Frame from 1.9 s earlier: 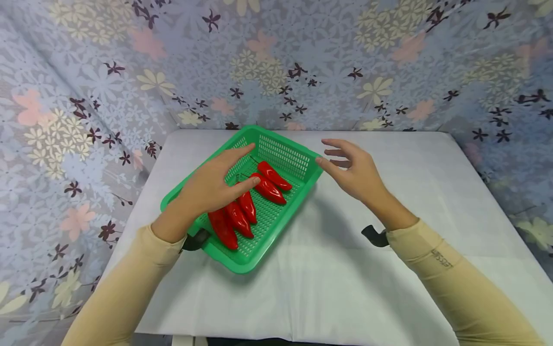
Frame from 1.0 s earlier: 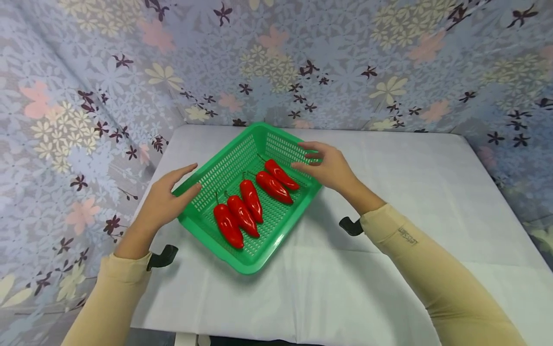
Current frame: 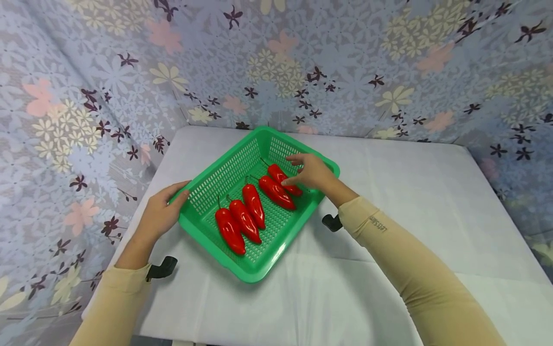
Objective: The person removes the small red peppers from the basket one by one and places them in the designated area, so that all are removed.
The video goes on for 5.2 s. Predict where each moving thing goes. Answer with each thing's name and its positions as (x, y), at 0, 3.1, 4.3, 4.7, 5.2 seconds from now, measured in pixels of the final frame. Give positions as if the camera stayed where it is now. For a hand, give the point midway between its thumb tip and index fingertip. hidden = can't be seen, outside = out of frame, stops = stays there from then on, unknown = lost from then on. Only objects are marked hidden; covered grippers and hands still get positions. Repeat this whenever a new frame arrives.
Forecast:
small red pepper: (283, 179) (300, 148) (366, 198) (368, 197) (374, 195)
right hand: (291, 170) (310, 144) (369, 197) (371, 195) (387, 169)

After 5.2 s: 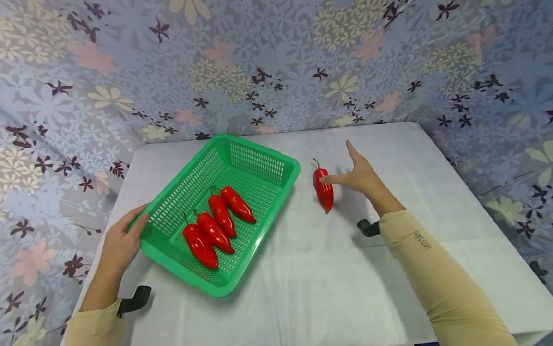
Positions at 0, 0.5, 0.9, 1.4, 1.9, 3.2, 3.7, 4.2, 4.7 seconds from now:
right hand: (341, 158) (336, 142) (315, 136) (280, 145) (253, 163) (238, 197) stops

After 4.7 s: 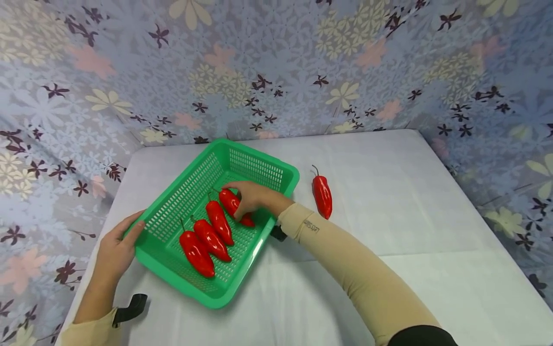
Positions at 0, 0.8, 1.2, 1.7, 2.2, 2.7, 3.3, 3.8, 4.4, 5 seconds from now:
small red pepper: (234, 207) (233, 189) (255, 168) (316, 163) (351, 178) (349, 196) stops
right hand: (236, 203) (236, 182) (259, 160) (320, 156) (353, 171) (351, 188) (354, 184) (361, 158) (302, 155) (246, 174)

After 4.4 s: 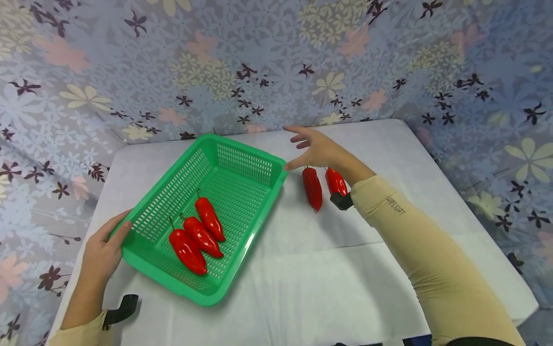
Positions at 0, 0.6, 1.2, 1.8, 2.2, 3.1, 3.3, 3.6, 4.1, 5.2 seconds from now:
small red pepper: (210, 218) (210, 218) (210, 218) (209, 218) (209, 219) (210, 214) (211, 214) (212, 214) (210, 207) (264, 167)
right hand: (290, 148) (234, 169) (206, 202) (208, 217) (210, 221) (209, 211) (209, 212) (210, 211) (210, 203) (263, 162)

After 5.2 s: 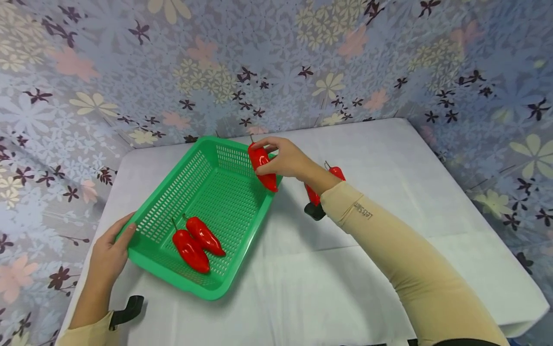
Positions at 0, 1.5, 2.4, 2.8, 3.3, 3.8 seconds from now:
small red pepper: (263, 166) (362, 181) stops
right hand: (262, 161) (364, 174) (365, 156) (346, 139) (288, 146) (251, 160)

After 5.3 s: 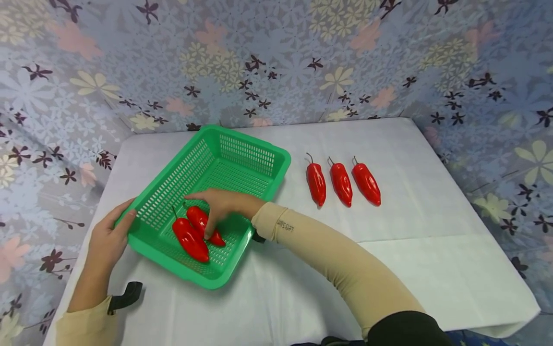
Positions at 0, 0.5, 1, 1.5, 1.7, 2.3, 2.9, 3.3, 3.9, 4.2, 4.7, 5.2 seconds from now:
small red pepper: (203, 225) (203, 226) (204, 226) (207, 219) (209, 211) (248, 177) (291, 153) (355, 151) (400, 168) (396, 179) (393, 183) (392, 182)
right hand: (201, 218) (203, 224) (205, 225) (209, 216) (212, 209) (250, 171) (297, 147) (358, 146) (400, 160) (400, 172) stops

